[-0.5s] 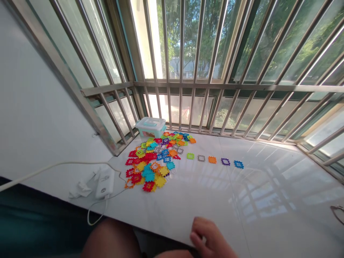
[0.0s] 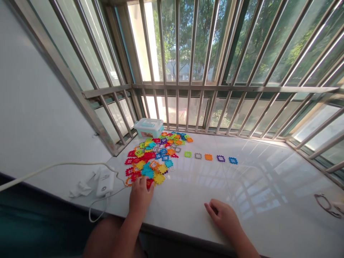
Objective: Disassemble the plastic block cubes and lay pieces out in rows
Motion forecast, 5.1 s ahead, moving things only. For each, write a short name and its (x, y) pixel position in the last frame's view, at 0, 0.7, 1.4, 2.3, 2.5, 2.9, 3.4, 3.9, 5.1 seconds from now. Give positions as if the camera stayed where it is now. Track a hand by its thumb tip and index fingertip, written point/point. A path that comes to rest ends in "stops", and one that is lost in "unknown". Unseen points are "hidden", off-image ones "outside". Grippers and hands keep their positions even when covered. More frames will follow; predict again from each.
solid yellow square tile: (159, 178) (161, 178) (192, 195) stops
left hand: (152, 182)/(149, 179) (162, 181)/(160, 182) (192, 201)/(192, 200) (162, 175)/(163, 176) (165, 178)/(166, 180) (166, 179)/(168, 180) (166, 179)/(168, 181) (166, 179)/(168, 181) (136, 176)/(136, 174)
right hand: (206, 205)/(214, 215) (207, 204)/(215, 214) (208, 193)/(208, 196) (205, 178)/(205, 180) stops

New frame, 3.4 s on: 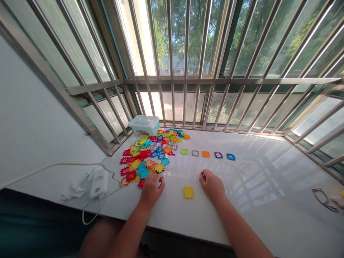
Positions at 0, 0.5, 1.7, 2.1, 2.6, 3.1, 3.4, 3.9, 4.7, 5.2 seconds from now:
solid yellow square tile: (188, 192) (188, 192) (188, 192) (188, 192) (188, 192) (188, 192) (188, 192) (188, 192) (188, 192) (197, 165)
red square tile: (131, 176) (131, 176) (131, 175) (132, 175) (131, 176) (140, 171) (172, 166) (182, 161) stops
left hand: (162, 179)/(163, 180) (162, 179)/(163, 180) (131, 176)/(130, 174) (133, 176)/(131, 173) (133, 176)/(132, 173) (140, 175)/(140, 169) (167, 173)/(172, 164) (182, 166)/(184, 165) (180, 166)/(184, 163) (184, 166)/(186, 163)
right hand: (202, 176)/(203, 177) (203, 176)/(203, 177) (203, 175)/(203, 177) (203, 176)/(203, 177) (203, 176)/(203, 177) (203, 176)/(203, 177) (203, 176)/(203, 177) (203, 175)/(203, 177) (191, 193)/(190, 192) (197, 174)/(196, 166)

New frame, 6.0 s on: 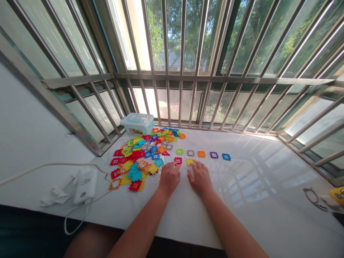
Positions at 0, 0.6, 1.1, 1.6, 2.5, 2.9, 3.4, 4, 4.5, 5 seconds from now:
orange square frame tile: hidden hidden hidden (150, 166) (161, 167) (184, 173) (191, 171) (203, 162) stops
solid yellow square tile: (153, 169) (153, 169) (156, 168) (159, 167) (171, 176) stops
left hand: (177, 170)/(181, 165) (145, 173)/(146, 167) (148, 171)/(149, 164) (149, 170)/(153, 162) (156, 170)/(160, 165) (177, 177)/(183, 173) (176, 176)/(177, 177) stops
right hand: (190, 171)/(190, 165) (190, 171)/(192, 177) (190, 170)/(192, 177) (190, 170)/(192, 177) (190, 171)/(191, 175) (187, 173)/(189, 170) (193, 171)/(192, 170) (201, 168)/(202, 164) (198, 169)/(197, 163) (192, 170)/(190, 167)

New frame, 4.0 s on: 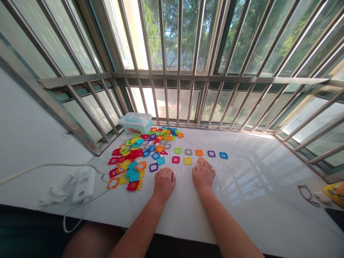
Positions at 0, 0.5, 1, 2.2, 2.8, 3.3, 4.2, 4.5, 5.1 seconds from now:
left hand: (172, 174)/(173, 175) (172, 174)/(173, 176) (172, 175)/(173, 176) (170, 163)/(170, 160) (168, 161)/(167, 158) (163, 166)/(160, 162) unknown
right hand: (198, 167)/(199, 163) (195, 167)/(195, 162) (190, 169)/(188, 166) (189, 168)/(191, 175) stops

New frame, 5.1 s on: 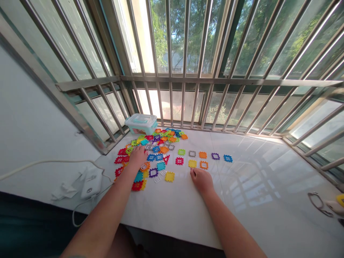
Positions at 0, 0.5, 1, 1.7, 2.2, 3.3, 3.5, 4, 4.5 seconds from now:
solid turquoise square tile: hidden hidden (173, 171) (185, 184) (217, 174) (217, 167) stops
left hand: (146, 151)/(145, 148) (142, 150)/(141, 150) (174, 177)/(175, 177) (154, 206)/(153, 212) (149, 206)/(147, 214) (145, 202)/(142, 211) (133, 190)/(136, 190) (125, 184)/(127, 183) (128, 163)/(130, 158)
right hand: (192, 170)/(194, 177) (192, 170)/(194, 177) (192, 170)/(194, 177) (186, 191)/(185, 189) (219, 178)/(217, 178) (220, 174)/(220, 174) (220, 174)/(221, 177) stops

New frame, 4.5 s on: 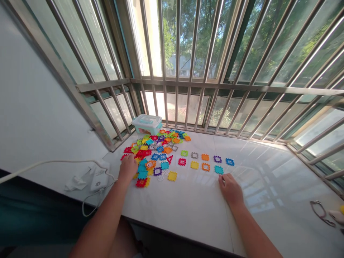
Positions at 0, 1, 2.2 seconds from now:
left hand: (134, 161)/(136, 156) (143, 150)/(140, 150) (145, 151)/(141, 146)

